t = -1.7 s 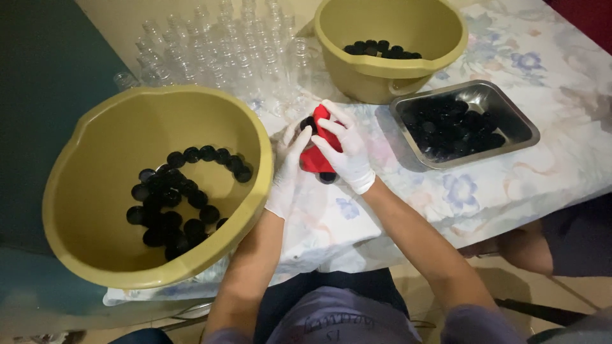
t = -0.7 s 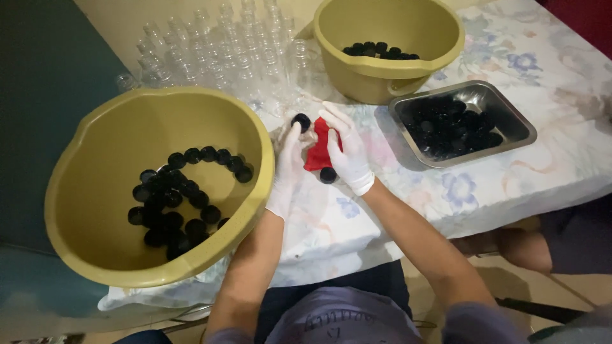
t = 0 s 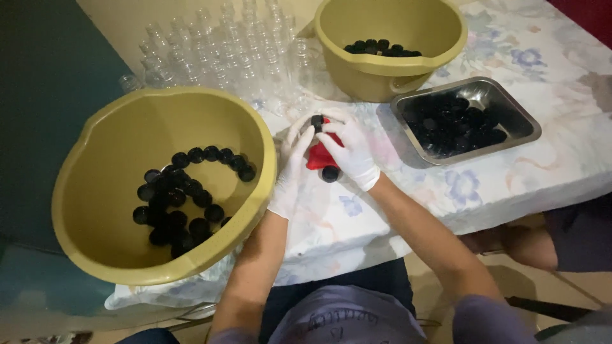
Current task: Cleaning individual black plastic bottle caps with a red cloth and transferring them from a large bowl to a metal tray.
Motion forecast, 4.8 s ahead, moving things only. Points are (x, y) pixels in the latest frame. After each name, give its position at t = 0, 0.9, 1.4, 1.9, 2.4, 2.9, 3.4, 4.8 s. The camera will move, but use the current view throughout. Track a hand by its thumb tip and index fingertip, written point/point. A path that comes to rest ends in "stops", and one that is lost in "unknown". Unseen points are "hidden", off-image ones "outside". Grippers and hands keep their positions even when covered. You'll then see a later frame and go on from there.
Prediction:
red cloth: (321, 153) (321, 149) (349, 115) (336, 121) (318, 143) (319, 145) (333, 134) (329, 141)
black bottle cap: (330, 174) (330, 174) (330, 174) (318, 136) (319, 136) (320, 136) hidden hidden
left hand: (313, 125)/(310, 112) (291, 124)/(298, 110) (349, 179)/(346, 153) (310, 128)/(317, 120) (310, 130)/(306, 120) (315, 130)/(312, 122) (329, 142)/(322, 129) (320, 130)/(320, 125)
right hand: (315, 132)/(317, 128) (322, 136)/(322, 130) (361, 108)/(362, 102) (345, 113)/(345, 106) (314, 143)/(320, 133) (311, 144)/(321, 128) (335, 121)/(332, 122) (327, 126)/(329, 130)

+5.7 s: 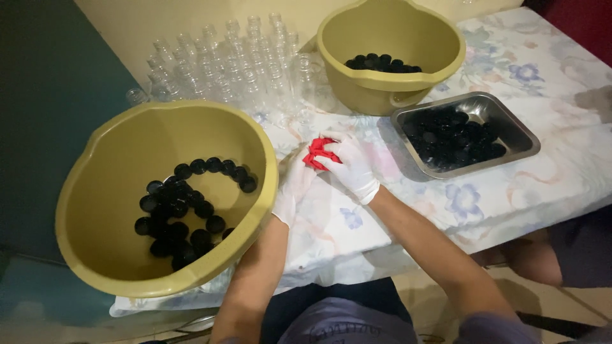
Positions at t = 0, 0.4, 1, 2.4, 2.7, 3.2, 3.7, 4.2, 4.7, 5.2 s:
left hand: (315, 139)/(315, 143) (321, 143)/(325, 141) (318, 142)/(317, 140) (323, 146)/(324, 142) (312, 140)/(315, 138) (317, 139)/(318, 138) (321, 144)/(321, 142) (323, 141)/(321, 139) (322, 145)/(318, 146) (292, 154)/(304, 146)
right hand: (308, 157)/(316, 151) (321, 152)/(324, 153) (323, 145)/(324, 154) (327, 143)/(326, 150) (316, 152)/(322, 148) (322, 148)/(321, 149) (317, 156)/(324, 146) (325, 143)/(327, 147) (318, 155)/(321, 150) (313, 155)/(314, 157)

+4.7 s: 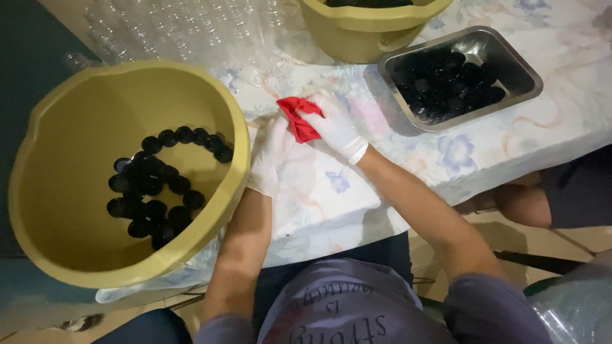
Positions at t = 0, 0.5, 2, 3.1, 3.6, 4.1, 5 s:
red cloth: (300, 118) (293, 114) (322, 124) (315, 108) (313, 101) (311, 93) (313, 96)
black bottle cap: hidden hidden (307, 107) (303, 100) (304, 99) (300, 99) (299, 93)
left hand: (301, 103)/(298, 104) (268, 116)/(282, 106) (313, 116)/(306, 93) (309, 110)/(302, 87) (300, 111)/(300, 82) (296, 101)/(297, 91) (299, 102)/(296, 87)
right hand: (297, 115)/(301, 109) (290, 116)/(292, 118) (307, 90)/(306, 99) (316, 91)/(308, 109) (307, 99)/(307, 103) (296, 110)/(304, 104) (303, 102)/(305, 99)

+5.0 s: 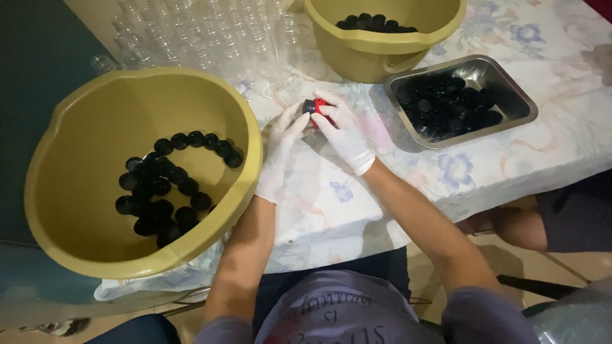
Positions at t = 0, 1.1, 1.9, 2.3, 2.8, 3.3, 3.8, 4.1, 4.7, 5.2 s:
red cloth: (321, 110) (311, 111) (319, 109) (322, 109) (320, 112) (320, 107) (321, 109) (322, 119) (316, 143) (324, 142)
left hand: (308, 115)/(305, 101) (316, 122)/(311, 116) (311, 121)/(314, 113) (308, 118)/(312, 109) (302, 119)/(314, 112) (306, 110)/(314, 107) (289, 108)/(293, 97) (303, 110)/(307, 100) (306, 112)/(304, 104) (309, 115)/(310, 106)
right hand: (312, 115)/(314, 112) (308, 116)/(307, 111) (317, 112)/(312, 109) (317, 108)/(316, 103) (319, 107)/(316, 105) (316, 114)/(318, 101) (322, 105)/(322, 100) (314, 120)/(311, 115) (297, 134)/(302, 120) (316, 112)/(314, 111)

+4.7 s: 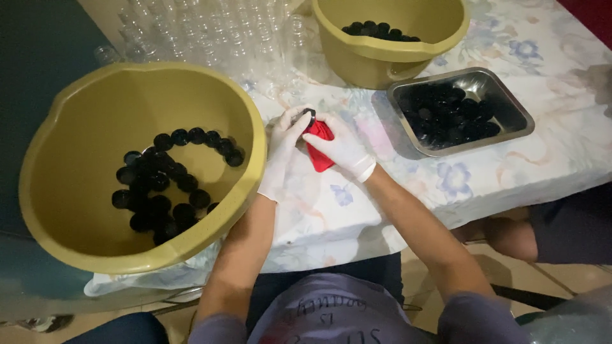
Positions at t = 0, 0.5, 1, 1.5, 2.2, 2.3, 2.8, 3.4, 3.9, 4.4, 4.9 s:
red cloth: (319, 145) (327, 145) (319, 131) (321, 130) (328, 131) (327, 133) (328, 139) (324, 131) (326, 143) stops
black bottle cap: (309, 116) (316, 115) (305, 112) (311, 114) (319, 117) (317, 115) (317, 115) (301, 111) (292, 108) (324, 124) hidden
left hand: (310, 115)/(308, 107) (313, 118)/(314, 109) (311, 120)/(304, 100) (322, 134)/(311, 101) (316, 120)/(310, 98) (310, 117)/(307, 97) (317, 117)/(314, 109) (296, 105)/(302, 110) (284, 107)/(288, 103) (307, 112)/(302, 112) (309, 120)/(320, 122)
right hand: (300, 137)/(305, 122) (320, 115)/(317, 114) (314, 123)/(315, 117) (313, 119)/(313, 117) (320, 107)/(318, 103) (319, 110)/(314, 107) (314, 113)/(316, 118) (313, 120)/(317, 118) (319, 117)/(328, 112) (324, 114)/(319, 109) (389, 18)/outside

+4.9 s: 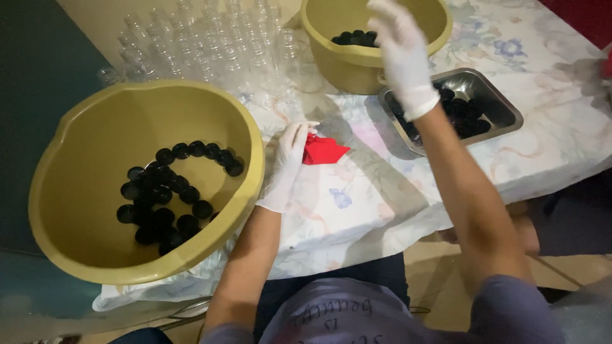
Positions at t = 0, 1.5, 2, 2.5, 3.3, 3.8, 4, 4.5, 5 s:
red cloth: (323, 150) (295, 157) (293, 158) (294, 156) (295, 158) (297, 156) (297, 160) (322, 126) (337, 115)
handful of black bottle caps: hidden hidden hidden hidden (192, 217) (167, 200) (159, 176) (293, 102) (316, 135)
left hand: (303, 128)/(314, 129) (196, 189)/(174, 155) (209, 216)/(199, 188) (219, 228)/(221, 194) (210, 229)/(209, 212) (177, 214)/(179, 205) (167, 191)/(175, 179) (295, 116)/(293, 102) (314, 129)/(312, 119)
right hand: (372, 28)/(372, 5) (289, 153)/(285, 147) (287, 154)/(282, 145) (287, 152)/(283, 144) (287, 153)/(284, 145) (288, 156)/(282, 142) (289, 159)/(282, 155) (317, 126)/(310, 119) (328, 108)/(326, 103)

